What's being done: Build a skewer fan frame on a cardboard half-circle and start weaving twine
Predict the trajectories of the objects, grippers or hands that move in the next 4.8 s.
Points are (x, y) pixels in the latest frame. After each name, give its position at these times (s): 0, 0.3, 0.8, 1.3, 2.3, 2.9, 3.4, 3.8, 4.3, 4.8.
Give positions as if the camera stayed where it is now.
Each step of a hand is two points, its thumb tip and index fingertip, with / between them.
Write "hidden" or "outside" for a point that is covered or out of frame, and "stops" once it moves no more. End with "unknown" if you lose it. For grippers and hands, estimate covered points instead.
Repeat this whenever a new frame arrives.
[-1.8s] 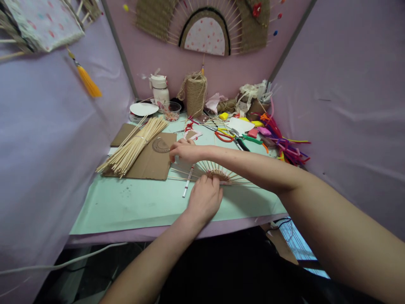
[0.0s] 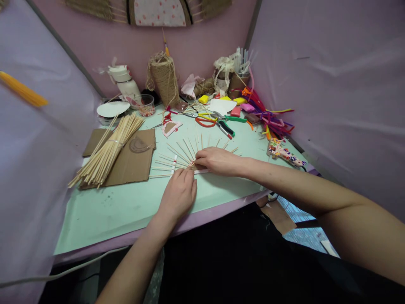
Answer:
left hand: (194, 180)/(196, 176) (196, 179)/(196, 176) (196, 181)/(196, 179) (198, 182)/(197, 178) (198, 183)/(195, 175) (199, 183)/(194, 173) (199, 183)/(194, 172) (199, 183)/(193, 172) (198, 183)/(193, 174) (201, 187)/(194, 173)
right hand: (199, 167)/(198, 168) (199, 166)/(199, 168) (200, 167)/(201, 168) (200, 167)/(198, 166) (200, 169)/(194, 167) (199, 169)/(195, 167) (199, 169)/(194, 165) (200, 169)/(194, 165) (199, 170)/(193, 165) (203, 166)/(192, 160)

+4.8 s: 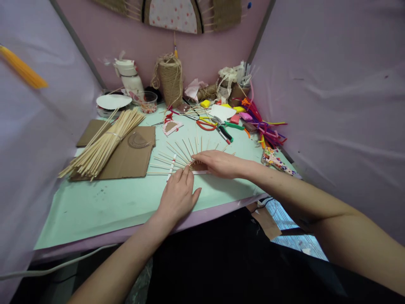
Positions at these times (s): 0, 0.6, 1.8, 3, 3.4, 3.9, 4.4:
white marker pen: (172, 166) (172, 166) (172, 166) (141, 121) (148, 122) stops
left hand: (199, 187)/(192, 173) (202, 188)/(194, 170) (171, 185)/(162, 188) (140, 127)/(133, 129) (179, 156)/(188, 156) (189, 168)/(194, 163) (191, 168)/(193, 165)
right hand: (201, 167)/(191, 160) (201, 167)/(191, 163) (197, 171)/(187, 167) (197, 170)/(188, 167) (197, 170)/(189, 167) (212, 159)/(203, 151) (201, 162)/(197, 162)

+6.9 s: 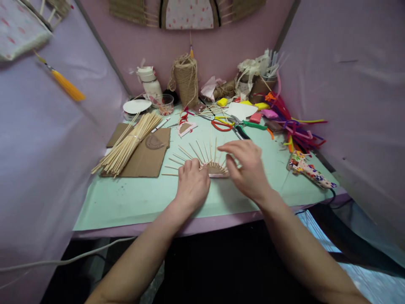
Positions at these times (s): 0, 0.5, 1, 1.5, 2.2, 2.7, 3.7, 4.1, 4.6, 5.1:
left hand: (206, 174)/(206, 168) (199, 175)/(203, 164) (188, 182)/(196, 175) (194, 181)/(197, 178) (192, 181)/(197, 179) (191, 182)/(197, 178) (189, 184)/(196, 176) (188, 182)/(192, 173) (191, 180)/(192, 180) (191, 178)/(190, 182)

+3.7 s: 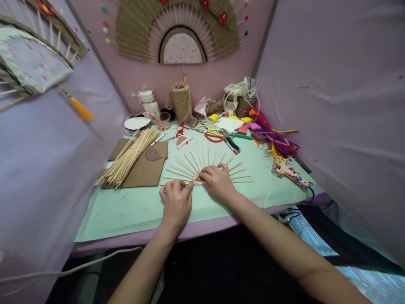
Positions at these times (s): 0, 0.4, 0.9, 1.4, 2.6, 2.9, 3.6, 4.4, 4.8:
colorful patterned glue gun: (290, 172) (290, 172) (290, 172) (290, 172) (290, 172) (290, 172) hidden (286, 169) (294, 165)
single wooden skewer: (197, 177) (197, 174) (197, 174) (197, 174) (226, 191) (335, 110) hidden hidden hidden
left hand: (187, 190)/(193, 183) (187, 189)/(190, 180) (189, 186)/(189, 187) (189, 185)/(188, 189) (212, 201)/(220, 198) (224, 206)/(227, 203) (213, 196)/(216, 187) stops
right hand: (203, 177)/(200, 178) (208, 176)/(200, 168) (206, 176)/(201, 176) (204, 178)/(201, 180) (213, 209)/(203, 206) (293, 131)/(290, 121) (220, 114)/(217, 111) (283, 174)/(286, 166) (293, 174)/(290, 179)

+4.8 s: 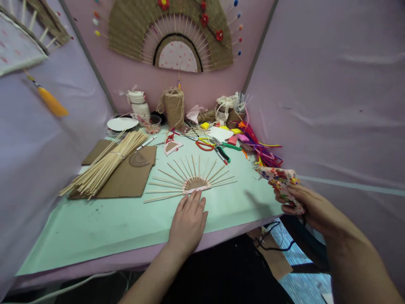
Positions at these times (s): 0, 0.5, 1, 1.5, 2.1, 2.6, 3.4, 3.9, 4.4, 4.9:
colorful patterned glue gun: (282, 180) (230, 181) (211, 183) (203, 183) (202, 182) (203, 174) (210, 171) (215, 170) (218, 172) (220, 174)
left hand: (205, 209)/(206, 198) (206, 210)/(206, 199) (205, 214)/(210, 210) (205, 214)/(207, 217) (205, 213)/(207, 217) (204, 212)/(206, 208) stops
right hand: (282, 189)/(278, 193) (226, 185)/(229, 195) (205, 187)/(211, 198) (196, 186)/(206, 197) (196, 183)/(207, 194) (195, 176)/(210, 186) (203, 174)/(219, 181) (208, 175)/(225, 183) (211, 177)/(228, 186) (213, 179)/(226, 189)

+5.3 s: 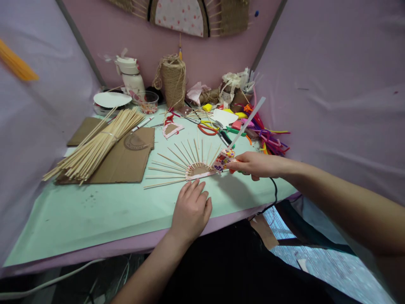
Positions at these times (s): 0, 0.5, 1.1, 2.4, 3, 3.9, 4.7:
colorful patterned glue gun: (225, 160) (225, 162) (215, 163) (235, 148) (267, 163) (280, 170) (280, 170)
pink dotted fabric-covered half-circle: (171, 129) (171, 129) (171, 129) (171, 129) (171, 129) (202, 117) (197, 170)
left hand: (208, 197)/(211, 195) (208, 197)/(210, 194) (212, 200)/(215, 200) (217, 209)/(216, 216) (184, 147)/(182, 143) (186, 122)/(190, 122) (161, 162)/(163, 153)
right hand: (223, 165)/(233, 175) (223, 166)/(235, 177) (213, 167)/(226, 179) (228, 154)/(235, 160) (270, 168)/(268, 162) (250, 162)/(251, 136) (203, 178)/(195, 160)

